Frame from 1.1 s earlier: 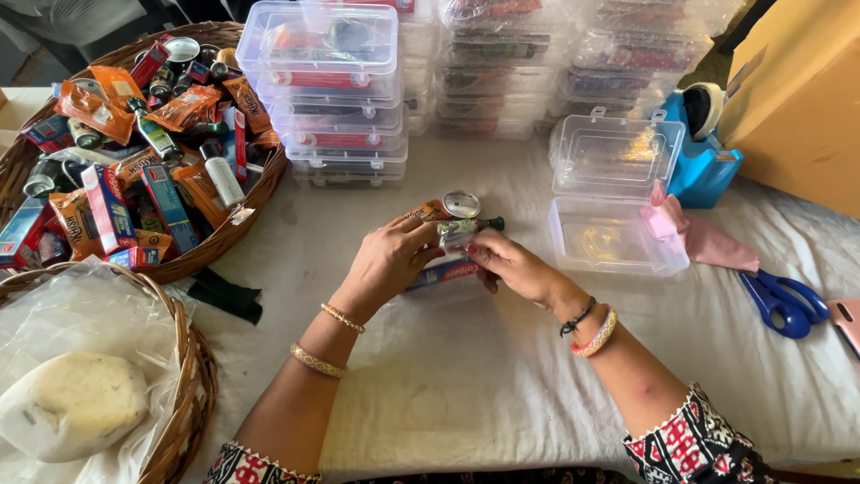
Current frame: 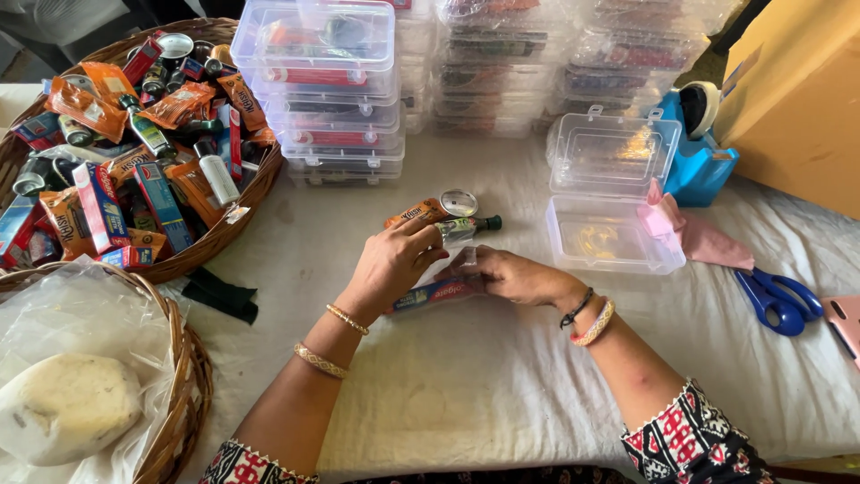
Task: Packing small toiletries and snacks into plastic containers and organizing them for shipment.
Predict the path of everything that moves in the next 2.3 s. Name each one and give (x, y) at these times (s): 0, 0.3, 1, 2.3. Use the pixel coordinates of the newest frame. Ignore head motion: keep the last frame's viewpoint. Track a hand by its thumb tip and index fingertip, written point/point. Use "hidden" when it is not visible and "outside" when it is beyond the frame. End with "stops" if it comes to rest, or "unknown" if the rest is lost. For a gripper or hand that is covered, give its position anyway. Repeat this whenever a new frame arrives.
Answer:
small green hair oil bottle: (464, 227) (462, 226) (520, 235) (418, 263)
left hand: (446, 251)/(434, 246) (445, 252)/(434, 246) (442, 251)/(432, 242) (405, 216)/(398, 214)
right hand: (484, 290)/(444, 273) (493, 241)/(475, 231) (544, 246)/(536, 222) (473, 240)/(464, 239)

